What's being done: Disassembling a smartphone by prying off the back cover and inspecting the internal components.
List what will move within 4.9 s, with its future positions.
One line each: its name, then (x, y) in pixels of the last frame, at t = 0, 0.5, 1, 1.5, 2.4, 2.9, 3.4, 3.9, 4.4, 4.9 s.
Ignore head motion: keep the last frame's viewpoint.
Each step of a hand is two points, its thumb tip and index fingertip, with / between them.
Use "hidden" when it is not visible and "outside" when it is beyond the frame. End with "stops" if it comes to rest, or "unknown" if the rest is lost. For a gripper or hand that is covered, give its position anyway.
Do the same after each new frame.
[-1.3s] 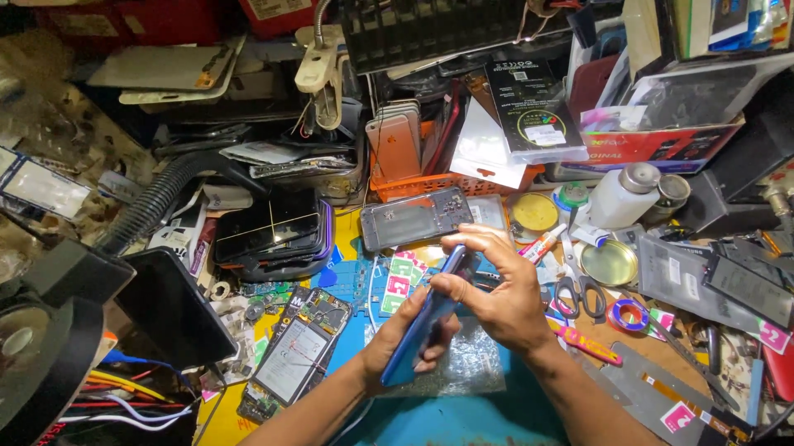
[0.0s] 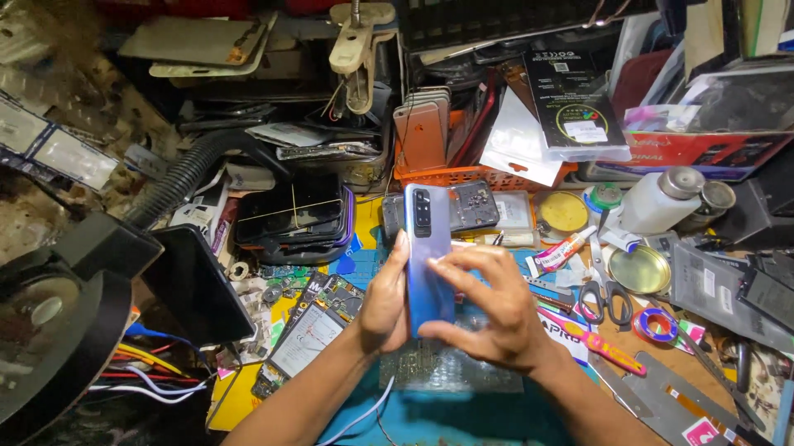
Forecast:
blue gradient smartphone: (429, 261) (409, 257) (394, 253) (398, 259) (390, 237) (388, 240) (425, 297) (441, 314) (454, 317) (450, 308)
left hand: (404, 237)/(460, 247) (396, 251)/(415, 217) (368, 233)/(405, 214) (368, 241)/(413, 227) (402, 242)/(416, 209) (403, 248)/(419, 217) (435, 309)/(458, 288) (451, 332)/(473, 316) (462, 341)/(478, 337) (457, 330)/(473, 319)
right hand: (424, 326)/(435, 262) (422, 332)/(423, 282) (414, 334)/(416, 293) (421, 335)/(418, 323) (420, 310)/(445, 288) (447, 296)/(439, 295) (444, 333)/(469, 223) (487, 268)/(485, 256) (478, 268)/(491, 278) (444, 297)/(469, 238)

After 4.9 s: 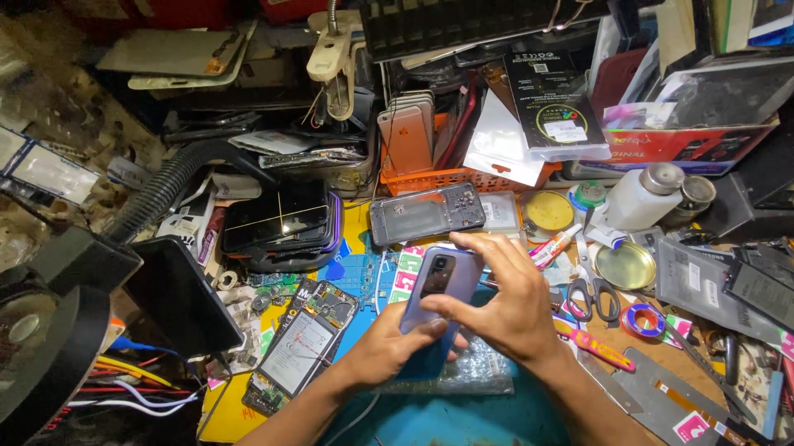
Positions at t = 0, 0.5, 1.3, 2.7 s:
left hand: (444, 331)/(461, 319) (449, 325)/(468, 332) (400, 293)/(414, 267) (395, 307)/(401, 280)
right hand: (429, 299)/(452, 239) (464, 258)/(456, 250) (456, 342)/(471, 285) (450, 356)/(459, 300)

